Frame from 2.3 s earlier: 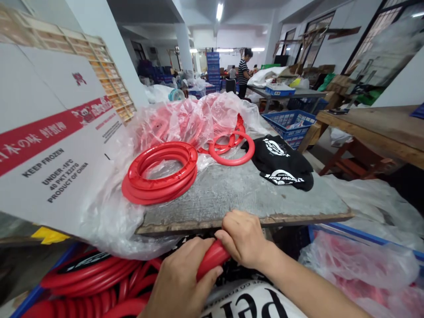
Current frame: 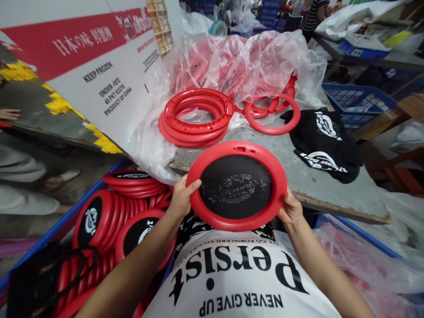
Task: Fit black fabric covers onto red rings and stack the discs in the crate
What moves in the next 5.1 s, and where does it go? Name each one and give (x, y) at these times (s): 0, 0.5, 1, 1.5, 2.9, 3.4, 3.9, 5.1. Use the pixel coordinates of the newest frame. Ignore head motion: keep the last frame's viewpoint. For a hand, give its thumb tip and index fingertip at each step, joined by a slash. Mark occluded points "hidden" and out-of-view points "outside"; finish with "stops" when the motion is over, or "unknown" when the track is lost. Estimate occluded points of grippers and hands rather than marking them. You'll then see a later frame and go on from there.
red disc with black mesh cover: (237, 185) (231, 190) (191, 192) (168, 200) (174, 204) stops
red plastic ring with pegs: (199, 110) (199, 110) (199, 110) (199, 110) (199, 110) (206, 111) (256, 162) (260, 156)
black fabric cover with white logo: (326, 163) (326, 163) (326, 163) (326, 163) (326, 163) (326, 163) (326, 163) (301, 148)
right hand: (281, 194)/(271, 180) (264, 199)/(262, 189) (230, 216)/(222, 200) (210, 212)/(189, 207) (226, 149)/(219, 135) (231, 123)/(228, 123) (281, 185)/(274, 182) (309, 158)/(306, 164)

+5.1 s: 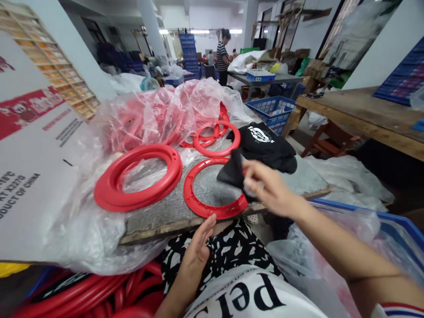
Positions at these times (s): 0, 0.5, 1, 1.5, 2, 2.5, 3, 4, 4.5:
black fabric cover with white logo: (237, 175) (211, 257) (218, 250) (225, 198) (222, 187) stops
left hand: (204, 246)/(212, 222) (194, 241)/(198, 228) (200, 235)/(206, 228) (197, 189)/(196, 185) (213, 165)/(214, 161) (211, 160)/(211, 162) stops
right hand: (245, 182)/(247, 186) (218, 220)/(214, 206) (228, 224)/(239, 223) (219, 172)/(218, 172) (213, 162)/(213, 163) (216, 159)/(216, 161) stops

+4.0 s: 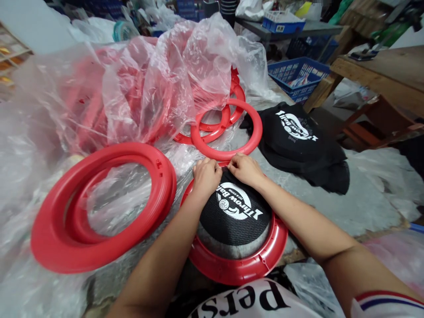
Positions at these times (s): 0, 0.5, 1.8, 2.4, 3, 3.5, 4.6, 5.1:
red plastic ring with pegs: (233, 221) (233, 221) (235, 223) (237, 231) (237, 231) (237, 230) (241, 266) (238, 257)
black fabric cover with white logo: (235, 208) (234, 206) (231, 204) (233, 208) (234, 212) (234, 212) (236, 233) (236, 228)
left hand: (217, 167)/(218, 171) (217, 167)/(218, 171) (234, 244)/(237, 237) (236, 245)/(238, 241) (238, 274)/(243, 270) (237, 273)/(242, 269) outside (224, 225)/(229, 210)
right hand: (230, 164)/(231, 168) (231, 166)/(231, 168) (243, 239)/(243, 241) (248, 247)/(245, 248) (250, 268)/(255, 272) (249, 267)/(255, 270) (267, 199)/(253, 199) (246, 207)/(242, 204)

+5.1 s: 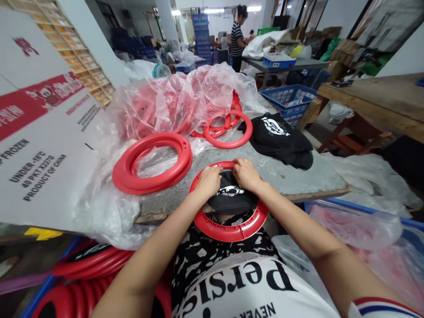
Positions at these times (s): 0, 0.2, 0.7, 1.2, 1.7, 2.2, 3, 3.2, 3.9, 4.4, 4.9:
red plastic ring with pegs: (229, 201) (230, 200) (229, 202) (229, 202) (229, 203) (228, 203) (229, 188) (229, 189) (229, 189) (227, 186) (226, 185)
black fabric cover with white logo: (230, 193) (231, 192) (230, 192) (230, 193) (230, 194) (231, 193) (229, 181) (229, 179) (229, 183) (227, 180) (226, 180)
left hand: (220, 176)/(224, 171) (227, 173)/(229, 167) (226, 169)/(228, 168) (226, 165)/(225, 167) (225, 164)/(225, 166) (224, 163)/(224, 166) (224, 199)/(226, 199) (228, 207)/(228, 201) (228, 206)/(228, 207) (229, 208)/(232, 209) (230, 214)/(229, 217)
right hand: (235, 170)/(234, 171) (238, 168)/(236, 169) (231, 166)/(232, 168) (232, 164)/(233, 166) (232, 163)/(233, 166) (233, 163)/(233, 166) (238, 205)/(237, 202) (236, 202)/(236, 203) (239, 208)/(235, 205) (238, 206)/(236, 208) (238, 210)/(239, 214)

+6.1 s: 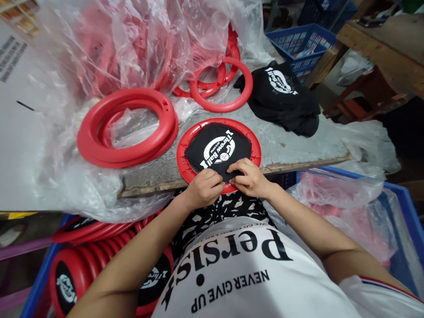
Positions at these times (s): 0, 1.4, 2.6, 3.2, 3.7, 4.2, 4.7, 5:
red plastic ring with pegs: (219, 155) (217, 157) (217, 155) (217, 155) (218, 155) (217, 155) (218, 159) (222, 176)
black fabric cover with white logo: (219, 151) (217, 152) (217, 151) (217, 151) (218, 151) (217, 151) (218, 154) (222, 174)
left hand: (223, 187)/(222, 190) (207, 173)/(210, 172) (219, 183)/(221, 186) (218, 185)/(221, 188) (219, 185)/(222, 188) (216, 179)/(219, 177) (194, 161)/(190, 148) (198, 170)/(193, 161)
right hand: (232, 180)/(235, 186) (247, 170)/(245, 170) (229, 180)/(228, 184) (230, 182)/(230, 186) (231, 182)/(229, 186) (241, 170)/(239, 168) (252, 151)/(253, 142) (259, 151)/(252, 141)

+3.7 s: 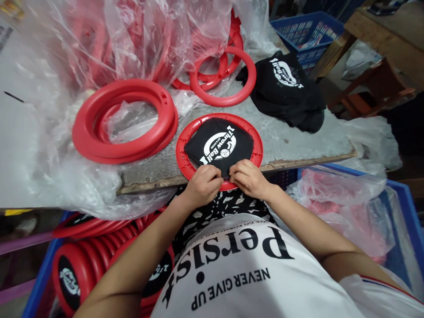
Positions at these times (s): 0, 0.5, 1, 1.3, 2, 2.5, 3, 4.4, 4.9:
red plastic ring with pegs: (219, 151) (219, 152) (219, 155) (223, 173) (219, 187) stops
black fabric cover with white logo: (219, 147) (219, 147) (219, 150) (223, 170) (222, 188) stops
left hand: (220, 182)/(223, 185) (217, 176)/(220, 174) (195, 157)/(191, 144) (199, 167)/(194, 157) (218, 164)/(215, 161) (216, 156)/(216, 157) (218, 152)/(218, 155) (215, 150)/(215, 154) (217, 158)/(218, 156)
right hand: (233, 179)/(231, 184) (244, 167)/(242, 165) (255, 147)/(256, 138) (262, 147)/(255, 136) (247, 148)/(239, 145) (231, 155)/(230, 154) (229, 152)/(230, 154) (231, 151)/(233, 155) (222, 156)/(220, 155)

